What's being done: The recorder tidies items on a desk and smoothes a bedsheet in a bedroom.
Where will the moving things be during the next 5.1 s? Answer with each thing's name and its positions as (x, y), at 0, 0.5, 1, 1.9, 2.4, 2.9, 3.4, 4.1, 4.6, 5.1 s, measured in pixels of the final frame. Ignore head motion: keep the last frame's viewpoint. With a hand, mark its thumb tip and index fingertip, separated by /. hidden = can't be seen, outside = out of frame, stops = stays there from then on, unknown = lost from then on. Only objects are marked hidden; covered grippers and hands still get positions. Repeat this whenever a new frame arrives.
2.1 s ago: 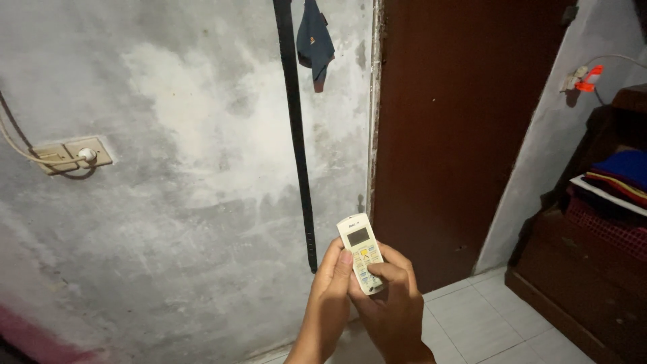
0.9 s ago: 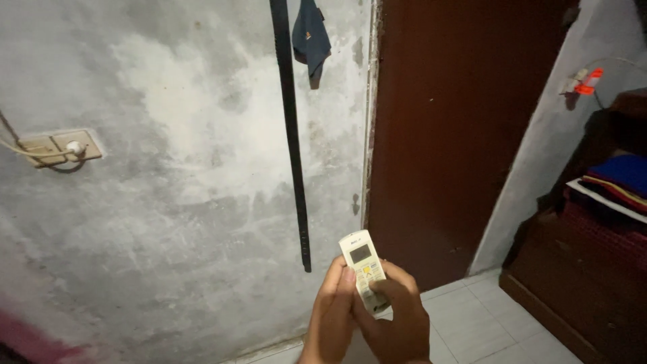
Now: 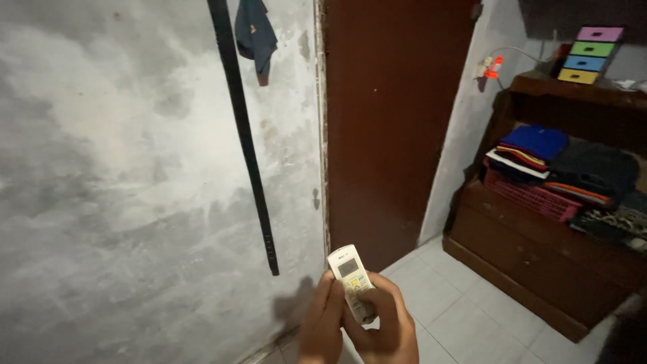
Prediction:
white remote control: (353, 283) (387, 299) outside outside outside outside outside outside outside outside
left hand: (337, 283)/(350, 277) (370, 297)/(384, 284) outside outside outside outside outside outside outside (646, 111)/(645, 113)
right hand: (340, 308)/(360, 292) (371, 321)/(395, 311) outside outside outside outside outside outside outside outside

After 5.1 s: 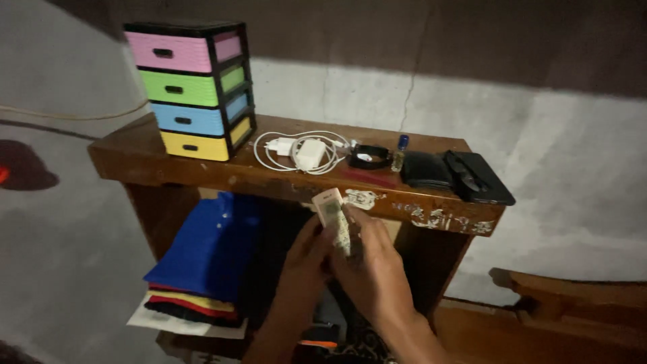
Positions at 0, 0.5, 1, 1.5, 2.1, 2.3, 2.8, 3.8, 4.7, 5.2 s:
white remote control: (334, 221) (277, 206) (230, 172) (233, 153) (237, 152) (238, 149) (243, 143) (229, 142) hidden hidden
left hand: (327, 232)/(331, 218) (273, 221)/(280, 198) (233, 175)/(227, 162) (226, 143)/(229, 136) (239, 160)/(232, 152) (244, 151)/(229, 138) (257, 140)/(234, 142) (269, 190)/(257, 169) outside outside
right hand: (333, 254)/(349, 207) (273, 243)/(294, 187) (235, 219)/(237, 165) (235, 191)/(240, 175) (247, 201)/(244, 171) (250, 205)/(247, 166) (239, 209)/(243, 165) (278, 233)/(282, 183) outside outside

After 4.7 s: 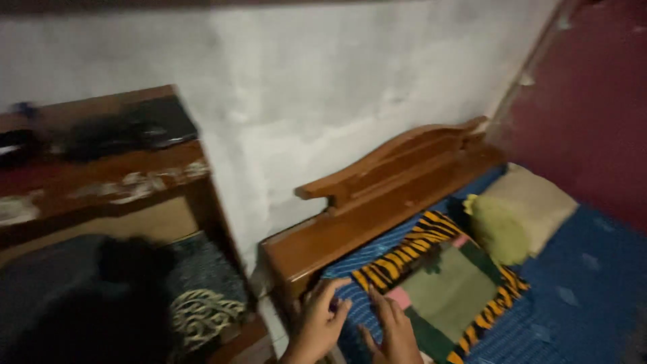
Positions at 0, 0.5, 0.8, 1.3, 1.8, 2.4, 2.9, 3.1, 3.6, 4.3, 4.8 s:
left hand: (350, 301)/(348, 281) (392, 320)/(396, 298) (416, 301)/(420, 273) (421, 300)/(418, 272) (414, 293)/(423, 280) (413, 291)/(421, 279) (420, 305)/(419, 268) (425, 301)/(426, 264) outside outside outside
right hand: (363, 328)/(371, 283) (397, 345)/(413, 317) (413, 328)/(428, 311) (406, 271)/(414, 255) (428, 243)/(439, 230) (473, 280)/(484, 279) (464, 319)/(482, 315) (479, 345)/(501, 344) outside outside outside

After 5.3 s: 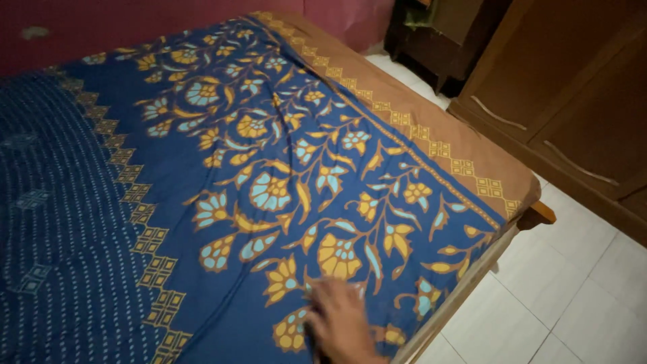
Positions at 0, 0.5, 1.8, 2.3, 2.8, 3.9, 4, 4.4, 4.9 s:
blue and brown floral bedsheet: (233, 172) (233, 172) (233, 172) (233, 172) (233, 172) (233, 172) (233, 172) (267, 135) (261, 140)
right hand: (309, 315)/(316, 280) (349, 265)/(359, 236) (344, 230)/(344, 207) (352, 221)/(353, 194) (378, 195)/(382, 170) (429, 154)/(438, 133) (431, 152)/(443, 132) (446, 138)/(457, 141) (462, 140)/(469, 148)

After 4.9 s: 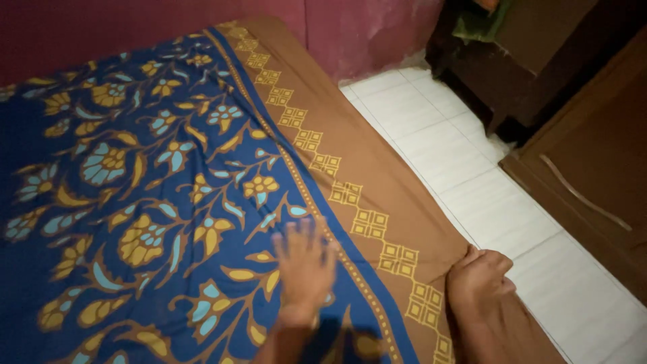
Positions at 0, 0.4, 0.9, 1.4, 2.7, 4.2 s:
blue and brown floral bedsheet: (202, 222) (204, 218) (207, 212) (201, 209) (215, 204) (196, 187)
left hand: (336, 246)/(319, 219) (319, 244)/(300, 213) (322, 249)/(305, 216) (302, 239)/(281, 212) (313, 237)/(298, 204) (321, 243)/(305, 213)
right hand: (466, 244)/(476, 254) (442, 229)/(456, 231) (404, 192)/(420, 194) (414, 192)/(424, 198) (408, 162)/(413, 173) (351, 104)/(364, 108)

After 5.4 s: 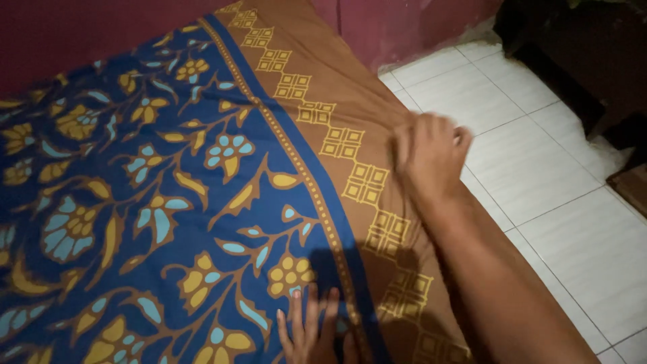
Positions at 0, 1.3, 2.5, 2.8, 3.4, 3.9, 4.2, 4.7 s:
blue and brown floral bedsheet: (207, 222) (263, 279) (263, 279) (263, 279) (302, 305) (314, 302) (309, 288) (310, 287)
left hand: (349, 322)/(331, 288) (338, 322)/(324, 283) outside outside outside outside outside outside
right hand: (393, 136)/(411, 131) outside/(575, 350) outside outside outside outside outside outside

